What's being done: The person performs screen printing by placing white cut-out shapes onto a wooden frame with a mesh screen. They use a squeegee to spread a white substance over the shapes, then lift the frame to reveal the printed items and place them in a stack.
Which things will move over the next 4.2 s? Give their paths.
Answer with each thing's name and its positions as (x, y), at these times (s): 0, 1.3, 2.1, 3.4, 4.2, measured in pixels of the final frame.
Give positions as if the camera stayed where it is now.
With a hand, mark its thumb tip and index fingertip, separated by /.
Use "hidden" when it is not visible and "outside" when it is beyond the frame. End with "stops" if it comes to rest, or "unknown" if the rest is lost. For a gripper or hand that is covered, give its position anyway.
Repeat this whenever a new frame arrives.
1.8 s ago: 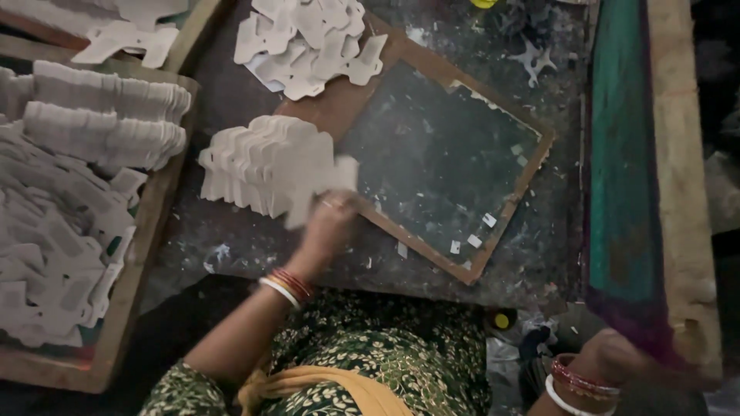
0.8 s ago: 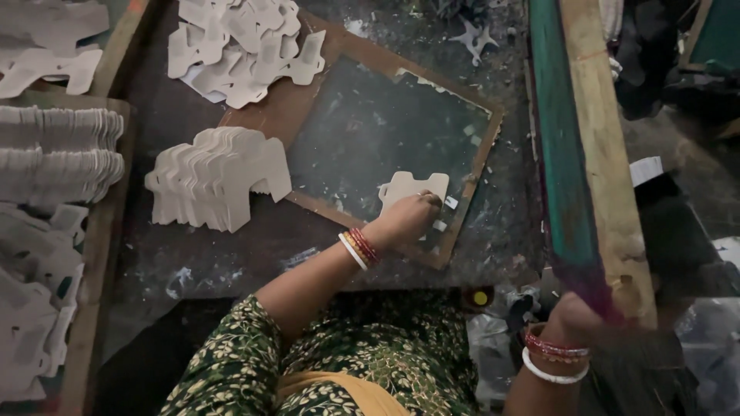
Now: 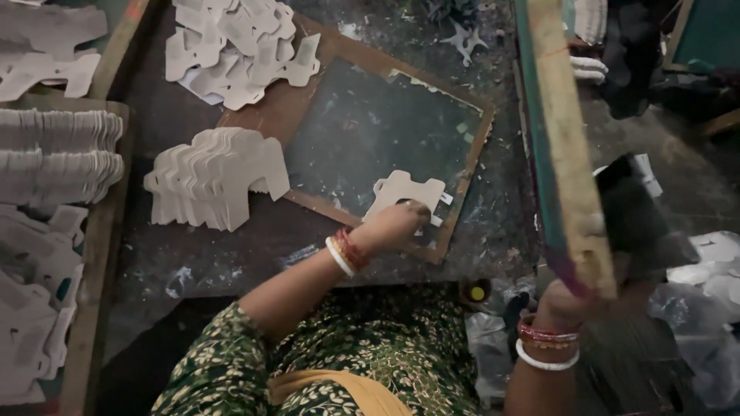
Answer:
wooden screen frame with green mesh: (563, 139) (451, 128) (586, 140) (557, 146) (552, 145)
small flat squeegee: (634, 214) (449, 229) hidden (626, 224) (625, 214)
white H-shaped cut-out: (406, 194) (365, 213) hidden hidden hidden
white H-shaped cut-out: hidden hidden (258, 160) (379, 191) (407, 192)
left hand: (416, 247)/(420, 234) (369, 296)/(372, 261) (276, 162)/(270, 160) (397, 215)/(404, 209) (425, 244)/(425, 228)
right hand: (594, 290)/(631, 267) (460, 250)/(457, 236) (614, 283)/(636, 276) (589, 270)/(630, 272) (617, 266)/(638, 252)

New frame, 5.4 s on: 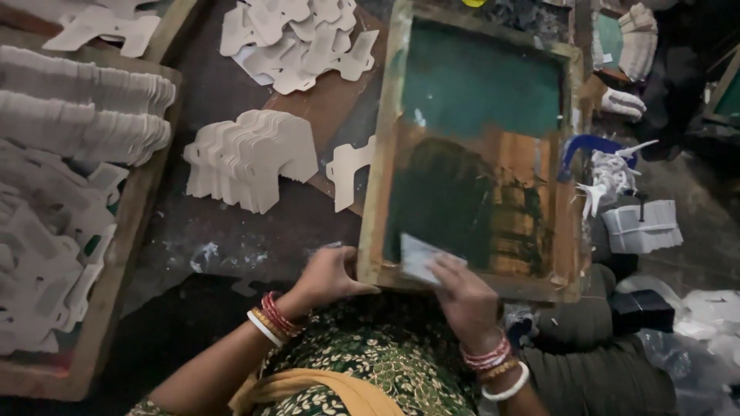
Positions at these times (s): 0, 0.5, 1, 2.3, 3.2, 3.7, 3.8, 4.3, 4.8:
wooden screen frame with green mesh: (476, 150) (596, 168) (624, 175) (600, 168) (475, 160) (519, 142) (549, 145) (634, 162) (629, 155)
small flat squeegee: (428, 260) hidden hidden (660, 255) (436, 226) (566, 240) (600, 244) hidden hidden
fanned stack of white cut-outs: (250, 157) (250, 157) (250, 157) (250, 157) (250, 157) (250, 157) (250, 157) (250, 157) (280, 151)
white H-shaped cut-out: (351, 168) (351, 168) (351, 168) (435, 204) (436, 206) (437, 207) (437, 207) hidden hidden
left hand: (370, 292)/(352, 269) (401, 198)/(401, 198) (406, 197)/(405, 189) (444, 255)/(446, 242) (362, 289)/(349, 270) (414, 286)/(423, 266) (407, 228)/(421, 225) (301, 113)/(295, 105) (337, 131)/(305, 97)
right hand: (434, 284)/(429, 264) (611, 318)/(645, 305) (626, 341)/(668, 330) (623, 333)/(681, 325) (447, 243)/(433, 224) (521, 279)/(526, 261) (588, 284)/(597, 271) (634, 295)/(663, 288) (627, 333)/(648, 322)

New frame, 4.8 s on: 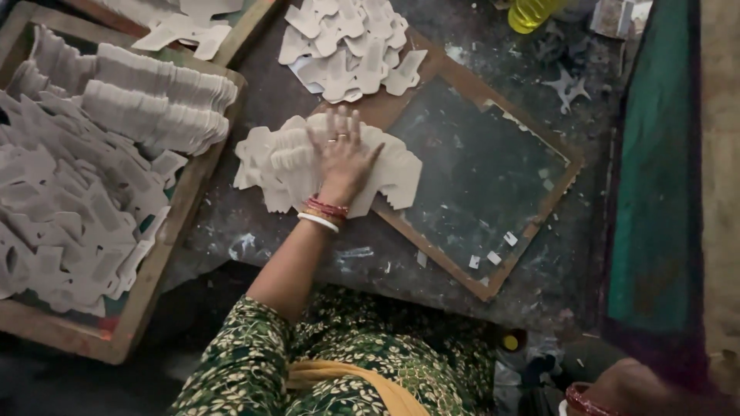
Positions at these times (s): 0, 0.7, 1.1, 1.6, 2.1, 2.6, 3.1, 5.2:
wooden screen frame with green mesh: (682, 191) (700, 225) (669, 209) (612, 177) (516, 180) (512, 178) (505, 175) hidden
small flat squeegee: hidden hidden outside (659, 291) (505, 261) (457, 247) (460, 254) hidden
white H-shaped cut-out: hidden (481, 212) (469, 223) (470, 227) hidden hidden hidden hidden
left hand: (377, 146)/(349, 113) (490, 255)/(507, 245) (477, 266)/(491, 252) (383, 192)/(398, 172) (405, 282)/(402, 266) (401, 298)/(374, 270) (398, 302)/(371, 273) (453, 258)/(464, 249)
right hand: (673, 383)/(698, 374) (727, 378)/outside (670, 387)/(695, 349) (647, 335)/(658, 321) (529, 285)/(535, 269) (469, 251)/(465, 240) (462, 266)/(453, 251) unknown

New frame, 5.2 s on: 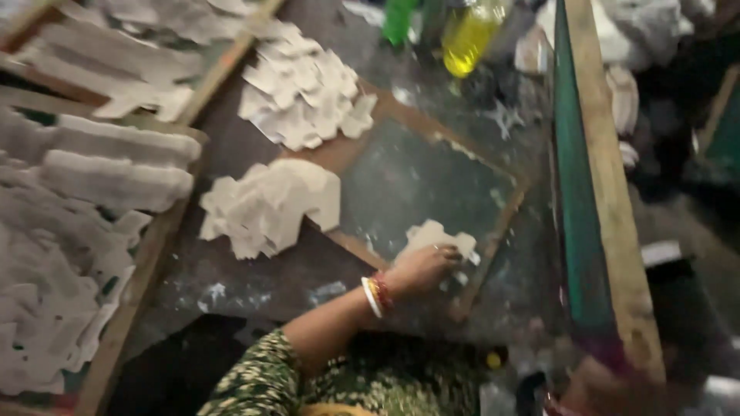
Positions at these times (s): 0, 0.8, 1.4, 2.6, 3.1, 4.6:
wooden screen frame with green mesh: hidden (524, 187) (496, 210) (624, 213) (615, 215) (481, 217)
small flat squeegee: hidden (513, 279) (462, 258) hidden hidden (455, 221)
white H-shaped cut-out: hidden hidden hidden (342, 204) (421, 242) hidden
left hand: (448, 280)/(458, 270) (424, 332)/(433, 326) (382, 333)/(369, 311) (363, 216)/(353, 198) (430, 269)/(445, 257) (373, 340)/(359, 320)

